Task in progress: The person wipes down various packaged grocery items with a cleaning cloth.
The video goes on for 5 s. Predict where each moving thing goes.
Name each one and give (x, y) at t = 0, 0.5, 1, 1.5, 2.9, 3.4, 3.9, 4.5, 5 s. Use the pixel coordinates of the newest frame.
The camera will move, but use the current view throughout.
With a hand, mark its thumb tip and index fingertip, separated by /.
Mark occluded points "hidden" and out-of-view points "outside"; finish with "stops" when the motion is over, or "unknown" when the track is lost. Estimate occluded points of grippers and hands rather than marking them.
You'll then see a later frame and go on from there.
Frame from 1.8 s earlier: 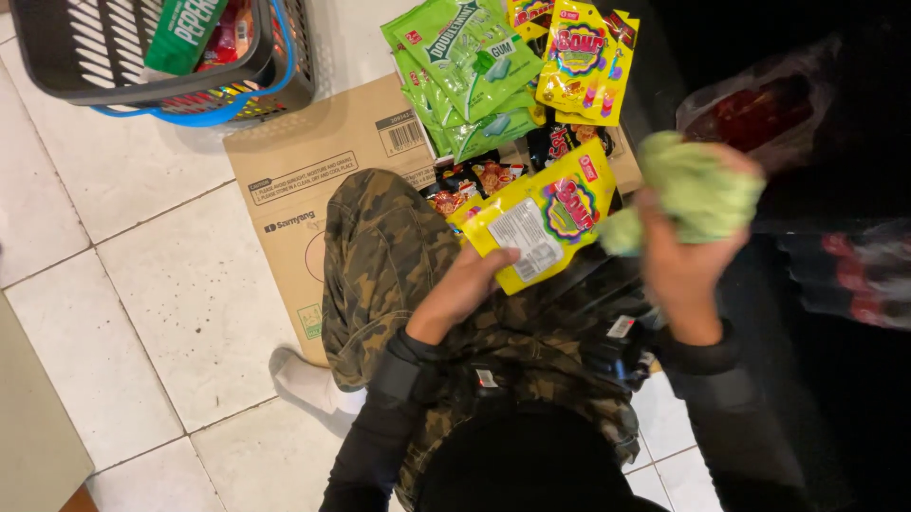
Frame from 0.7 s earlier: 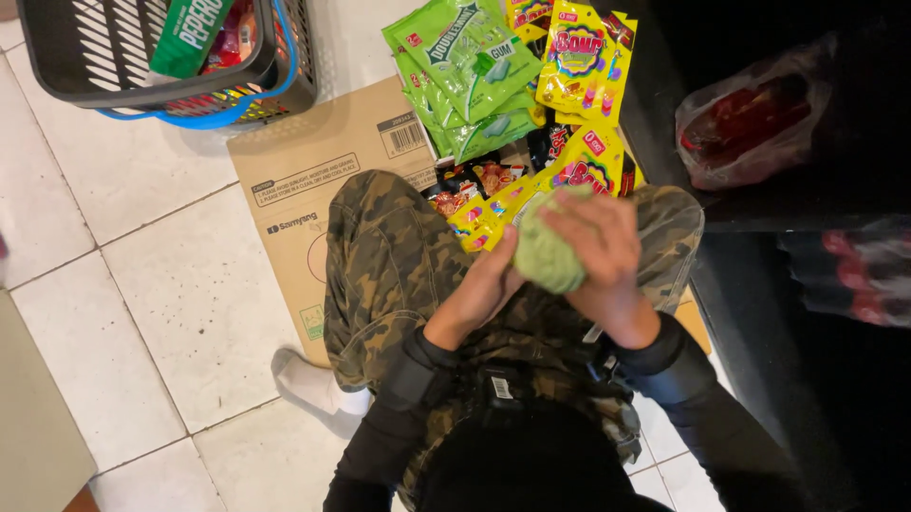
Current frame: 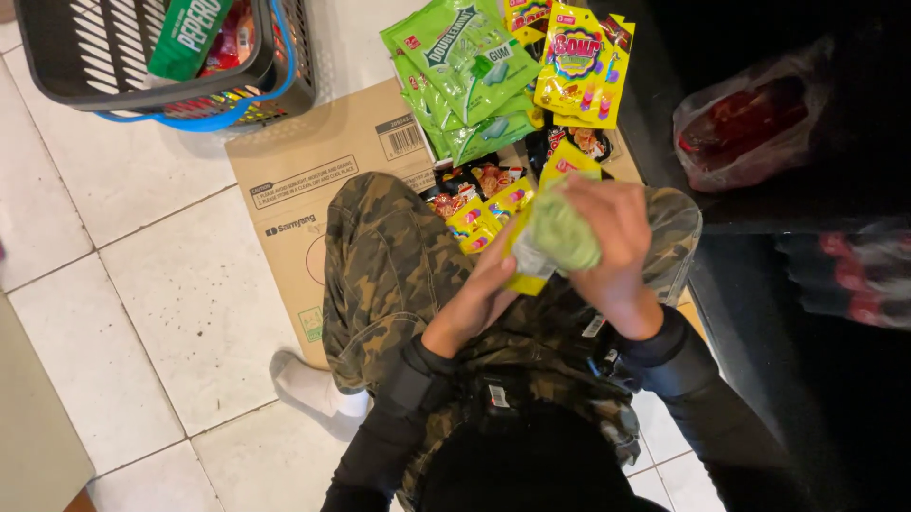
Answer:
green cleaning cloth: (561, 230) (542, 260) (565, 213) (625, 212) (652, 87) (698, 101) (530, 242) (577, 214) (585, 242)
yellow Bomb candy packet: (548, 206) (562, 189) (540, 211) (559, 209) (608, 24) (600, 129) stops
yellow Bomb candy packet: (491, 213) (491, 213) (491, 213) (491, 213) (491, 213) (491, 213) (515, 204) (515, 214) (526, 264)
left hand: (511, 256)/(537, 205) (513, 247)/(532, 202) (518, 229)/(544, 197) (531, 254)/(530, 199) (566, 140)/(558, 118) (497, 196)/(497, 189) (485, 235)/(478, 229) (507, 243)/(497, 221) (547, 252)/(564, 243)
right hand: (551, 224)/(563, 193) (528, 254)/(535, 220) (531, 240)/(560, 185) (576, 237)/(592, 193) (612, 98)/(636, 82) (651, 101)/(689, 82) (516, 247)/(514, 231) (550, 226)/(559, 202) (563, 253)/(585, 212)

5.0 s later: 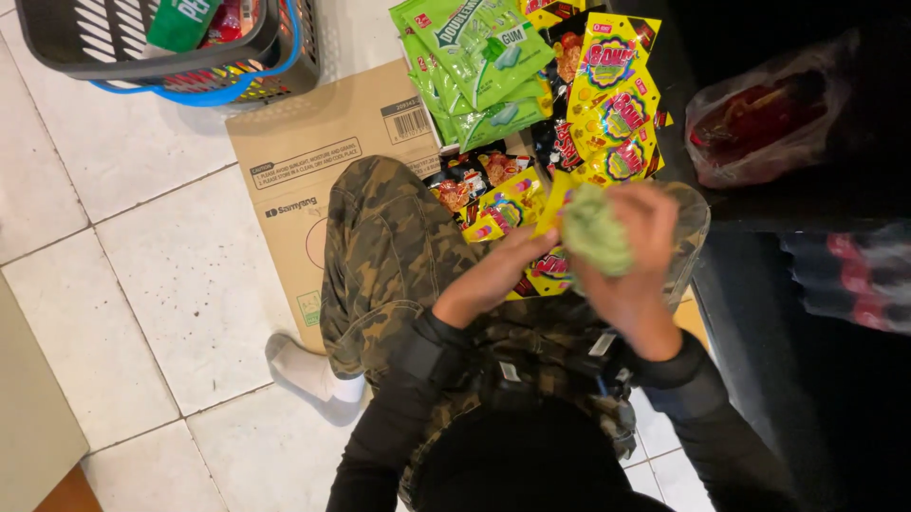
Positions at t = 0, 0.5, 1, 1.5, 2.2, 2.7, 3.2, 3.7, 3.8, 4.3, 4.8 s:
green cleaning cloth: (595, 230) (577, 227) (550, 250) (535, 260) (546, 270) (532, 273) (560, 234) (569, 220) (536, 254) (578, 276) (578, 204)
yellow Bomb candy packet: (547, 249) (560, 214) (564, 190) (554, 199) (551, 221) (550, 219) (524, 262) (530, 263) (520, 237) (507, 235) (541, 260)
left hand: (555, 240)/(572, 232) (516, 215)/(564, 208) (496, 212)/(557, 199) (487, 224)/(544, 204) (513, 225)/(558, 224) (501, 221)/(557, 224) (490, 227)/(550, 217) (517, 239)/(551, 226) (503, 222)/(544, 216) (470, 194)/(493, 192) (537, 220)/(542, 207)
right hand: (571, 241)/(597, 199) (560, 229)/(583, 199) (534, 245)/(558, 212) (525, 261)/(550, 225) (531, 271)/(552, 235) (524, 266)/(547, 232) (549, 234)/(566, 202) (555, 224)/(575, 195) (531, 251)/(551, 222) (559, 284)/(567, 243) (556, 225)/(565, 192)

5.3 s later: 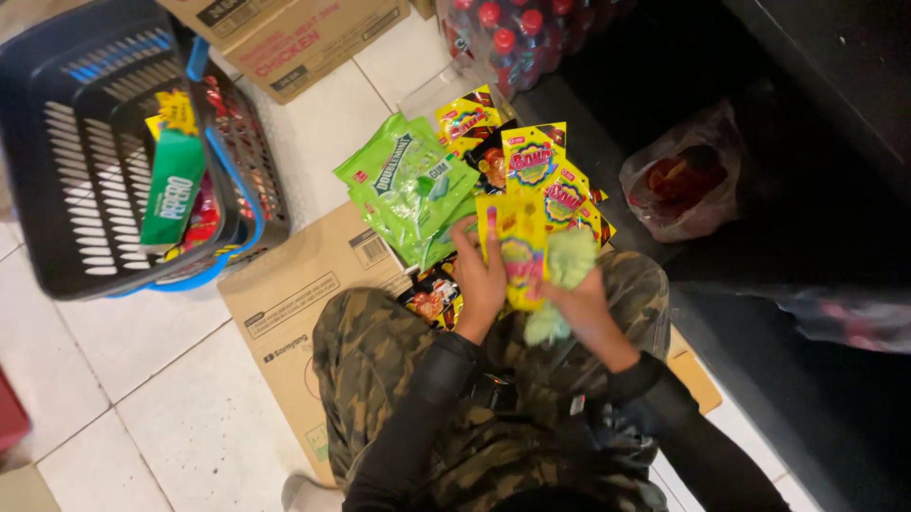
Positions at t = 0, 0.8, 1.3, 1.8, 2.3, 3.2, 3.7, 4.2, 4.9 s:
green cleaning cloth: (565, 273) (625, 148) (508, 283) (515, 291) (494, 293) (464, 398) (481, 397) (482, 361) (467, 413)
yellow Bomb candy packet: (514, 250) (544, 140) (503, 183) stops
yellow Bomb candy packet: hidden hidden (476, 271) (480, 300) (454, 352) (483, 356) (466, 384) (455, 388) (444, 364)
left hand: (491, 233)/(473, 218) (535, 203)/(527, 173) (481, 295)/(462, 280) (481, 305)/(474, 305) (488, 330)/(490, 312) (505, 404)/(507, 364) (510, 394)/(516, 356) (468, 359)/(482, 348) (450, 330)/(473, 331)
right hand: (536, 283)/(541, 256) (588, 151)/(611, 136) (498, 295)/(497, 276) (505, 300)/(503, 286) (475, 305)/(477, 279) (471, 398)/(456, 372) (479, 398)/(477, 365) (479, 372)/(478, 335) (466, 416)/(459, 385)

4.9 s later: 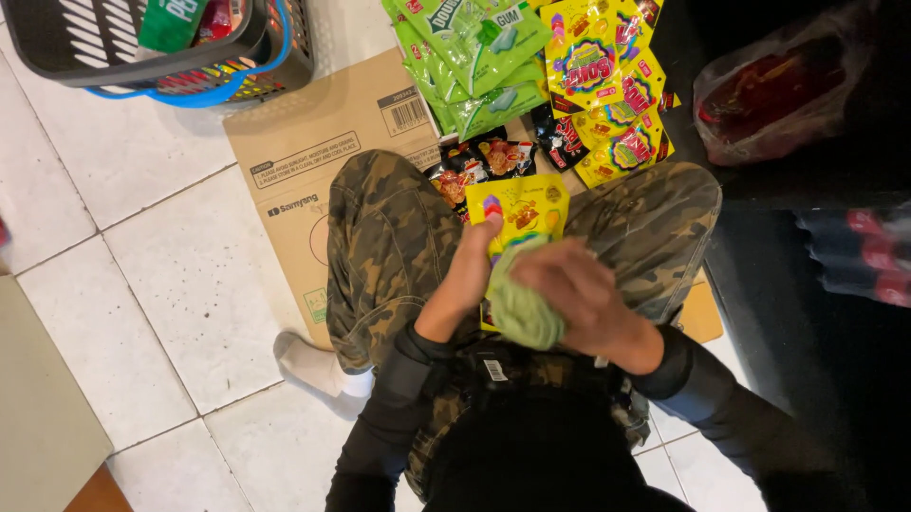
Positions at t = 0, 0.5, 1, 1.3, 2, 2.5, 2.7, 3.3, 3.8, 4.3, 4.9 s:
green cleaning cloth: (522, 300) (536, 269) (523, 299) (562, 228) (547, 232) (530, 247) (575, 193) (574, 190) (535, 238) (615, 202) (638, 155)
yellow Bomb candy packet: (517, 235) (513, 254) (512, 231) (512, 263) (532, 244) (516, 185) (529, 220) (535, 228) (517, 184) (563, 217) (570, 148)
left hand: (496, 217)/(520, 223) (504, 222)/(532, 233) (486, 217)/(513, 215) (500, 223)/(528, 223) (510, 201)/(555, 212) (480, 192)/(528, 179) (498, 204)/(541, 188) (506, 217)/(546, 206) (479, 203)/(507, 163) (546, 219)/(533, 167) (536, 161)/(534, 150)
right hand: (517, 305)/(521, 266) (522, 283)/(531, 242) (533, 302)/(513, 276) (553, 235)/(564, 201) (534, 238)/(548, 200) (520, 239)/(536, 206) (558, 194)/(577, 160) (561, 197)/(570, 164) (505, 275)/(529, 193) (579, 227)/(589, 185) (599, 158)/(617, 141)

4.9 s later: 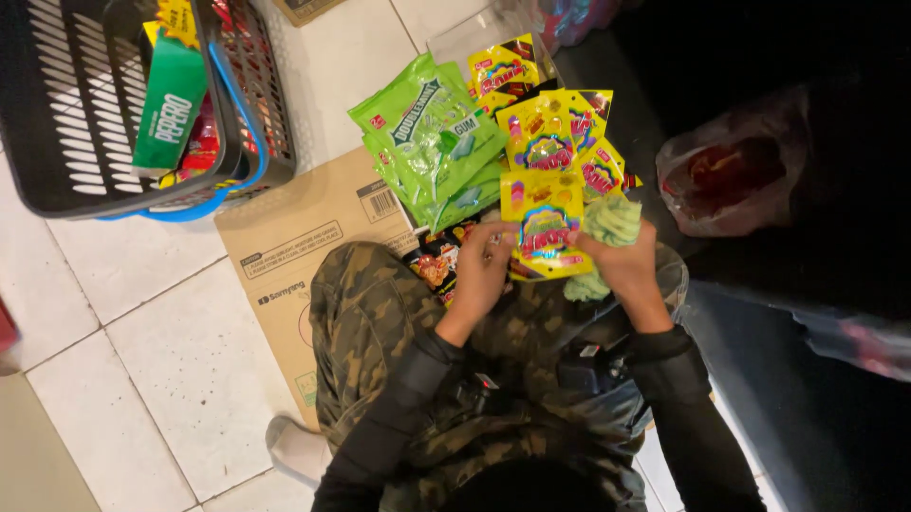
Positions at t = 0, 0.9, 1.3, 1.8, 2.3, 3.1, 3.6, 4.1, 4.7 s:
green cleaning cloth: (609, 230) (649, 100) (599, 223) (503, 277) (525, 266) (578, 304) (580, 314) stops
yellow Bomb candy packet: (545, 225) (575, 68) (502, 173) stops
black Crispy noodle snack packet: (437, 265) (437, 265) (471, 263) (471, 280) (479, 273) (495, 297) (498, 308) stops
left hand: (514, 240)/(511, 230) (559, 140)/(555, 123) (458, 246)/(444, 239) (449, 272)/(444, 261) (463, 284)/(460, 265) (483, 317)/(487, 299) (479, 312)/(485, 307) (481, 315)/(484, 304) (486, 316)/(487, 312)
right hand: (573, 235)/(588, 218) (622, 109)/(653, 92) (579, 219)/(592, 206) (488, 277)/(489, 267) (506, 264)/(510, 249) (548, 306)/(557, 269) (551, 316)/(562, 278) stops

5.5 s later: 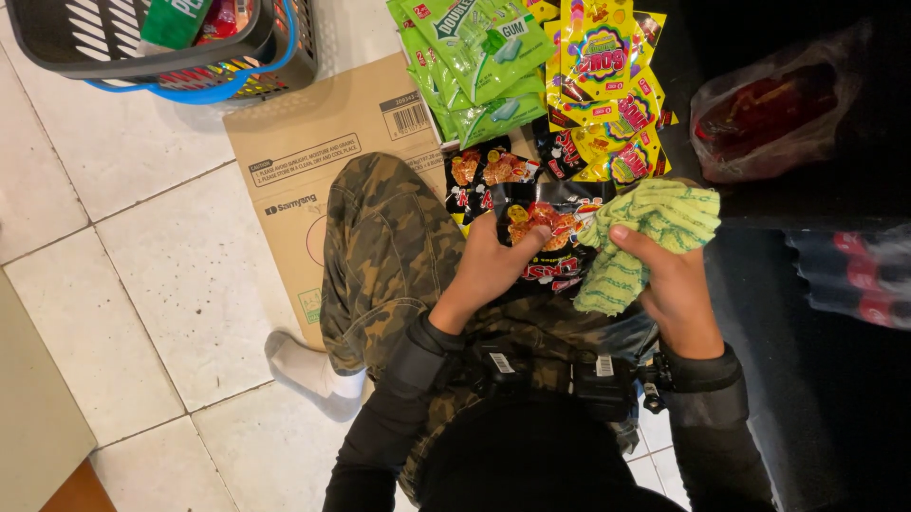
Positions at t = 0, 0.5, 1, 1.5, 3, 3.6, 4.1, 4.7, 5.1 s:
green cleaning cloth: (651, 232) (637, 223) (579, 206) (553, 235) (592, 205) (600, 203) (588, 217) (567, 253) (635, 228)
black Crispy noodle snack packet: (551, 235) (571, 226) (540, 227) (551, 182) (527, 200) (523, 196) (517, 190) (523, 200) (542, 246)
left hand: (544, 227)/(540, 222) (527, 231)/(543, 249) (520, 209)/(563, 201) (506, 203)/(561, 198) (468, 194)/(530, 175) (502, 200)/(553, 185) (494, 194)/(550, 180) (494, 211)/(558, 204) (494, 222)/(523, 211)
right hand: (615, 231)/(637, 194) (633, 241)/(662, 192) (562, 223)/(572, 191) (557, 253)/(546, 221) (581, 216)/(596, 187) (584, 219)/(604, 184) (567, 224)/(589, 200) (559, 269)/(565, 246) (633, 215)/(630, 189)

